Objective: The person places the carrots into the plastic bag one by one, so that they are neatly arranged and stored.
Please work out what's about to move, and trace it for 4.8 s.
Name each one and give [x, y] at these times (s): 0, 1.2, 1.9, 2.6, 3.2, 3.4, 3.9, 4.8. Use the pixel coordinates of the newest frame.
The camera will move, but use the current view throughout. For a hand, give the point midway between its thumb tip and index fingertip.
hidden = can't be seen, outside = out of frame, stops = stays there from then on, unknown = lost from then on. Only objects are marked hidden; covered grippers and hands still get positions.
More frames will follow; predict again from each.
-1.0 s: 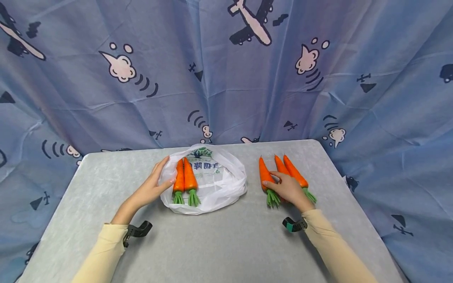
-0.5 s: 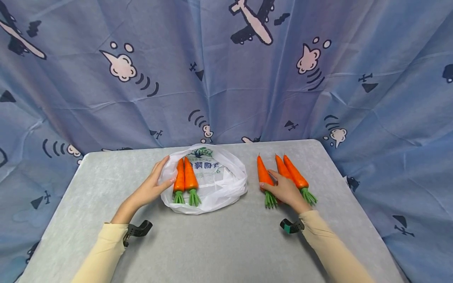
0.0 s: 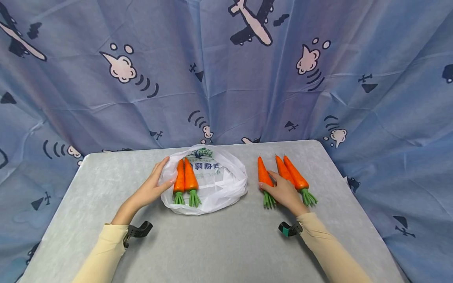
orange carrot with green top: [265, 179] [265, 176] [258, 171] [247, 173] [233, 178] [229, 179] [221, 179] [208, 175]
right hand: [272, 177] [270, 172] [264, 170] [252, 172] [239, 176] [235, 178] [227, 178] [215, 174]

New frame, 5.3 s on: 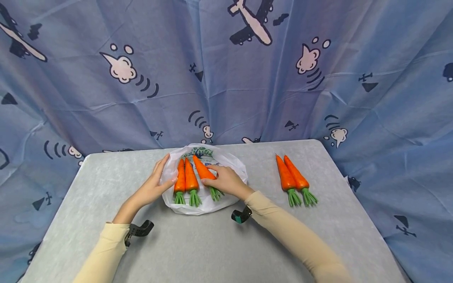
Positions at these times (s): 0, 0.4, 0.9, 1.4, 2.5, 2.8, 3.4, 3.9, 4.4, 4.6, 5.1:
right hand: [212, 173] [209, 171] [209, 170] [208, 170] [208, 175] [209, 175] [209, 176] [211, 173] [218, 168] [224, 166] [248, 162]

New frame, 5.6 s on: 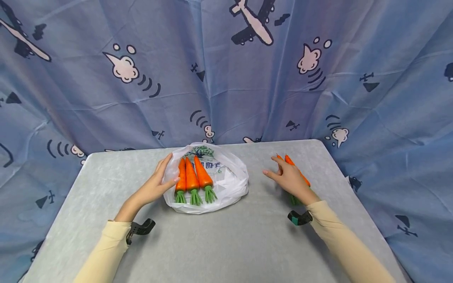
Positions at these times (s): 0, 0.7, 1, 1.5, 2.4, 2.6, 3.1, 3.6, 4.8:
orange carrot with green top: [282, 165] [282, 165] [282, 165] [288, 177] [286, 176] [285, 177] [283, 175] [284, 175] [279, 175]
right hand: [274, 164] [291, 166] [295, 169] [295, 171] [294, 172] [293, 172] [290, 173] [289, 173] [285, 173]

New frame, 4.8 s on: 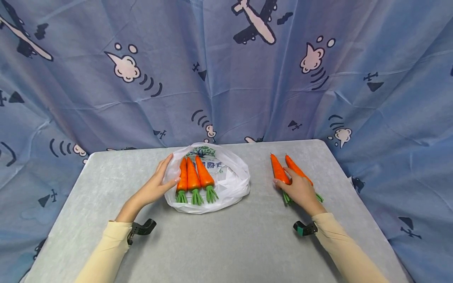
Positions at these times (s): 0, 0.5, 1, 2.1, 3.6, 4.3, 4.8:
orange carrot with green top: [281, 177] [275, 176] [268, 177] [250, 179] [227, 173] [220, 169] [216, 168]
right hand: [287, 173] [280, 173] [274, 174] [254, 176] [232, 171] [224, 166] [221, 164]

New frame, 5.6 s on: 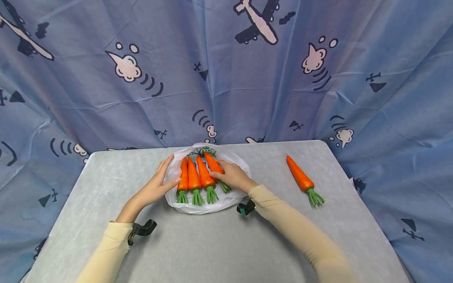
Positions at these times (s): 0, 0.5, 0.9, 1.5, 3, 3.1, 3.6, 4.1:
right hand: [221, 166] [221, 169] [221, 171] [220, 171] [225, 169] [226, 168] [239, 162] [262, 163]

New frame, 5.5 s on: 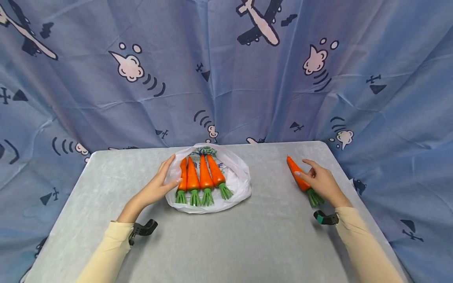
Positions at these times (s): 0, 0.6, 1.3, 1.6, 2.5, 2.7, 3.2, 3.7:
orange carrot with green top: [302, 179] [302, 179] [303, 179] [300, 179] [269, 175] [263, 175] [248, 178] [239, 175]
right hand: [306, 167] [311, 175] [308, 178] [306, 178] [274, 176] [268, 176] [254, 178] [243, 174]

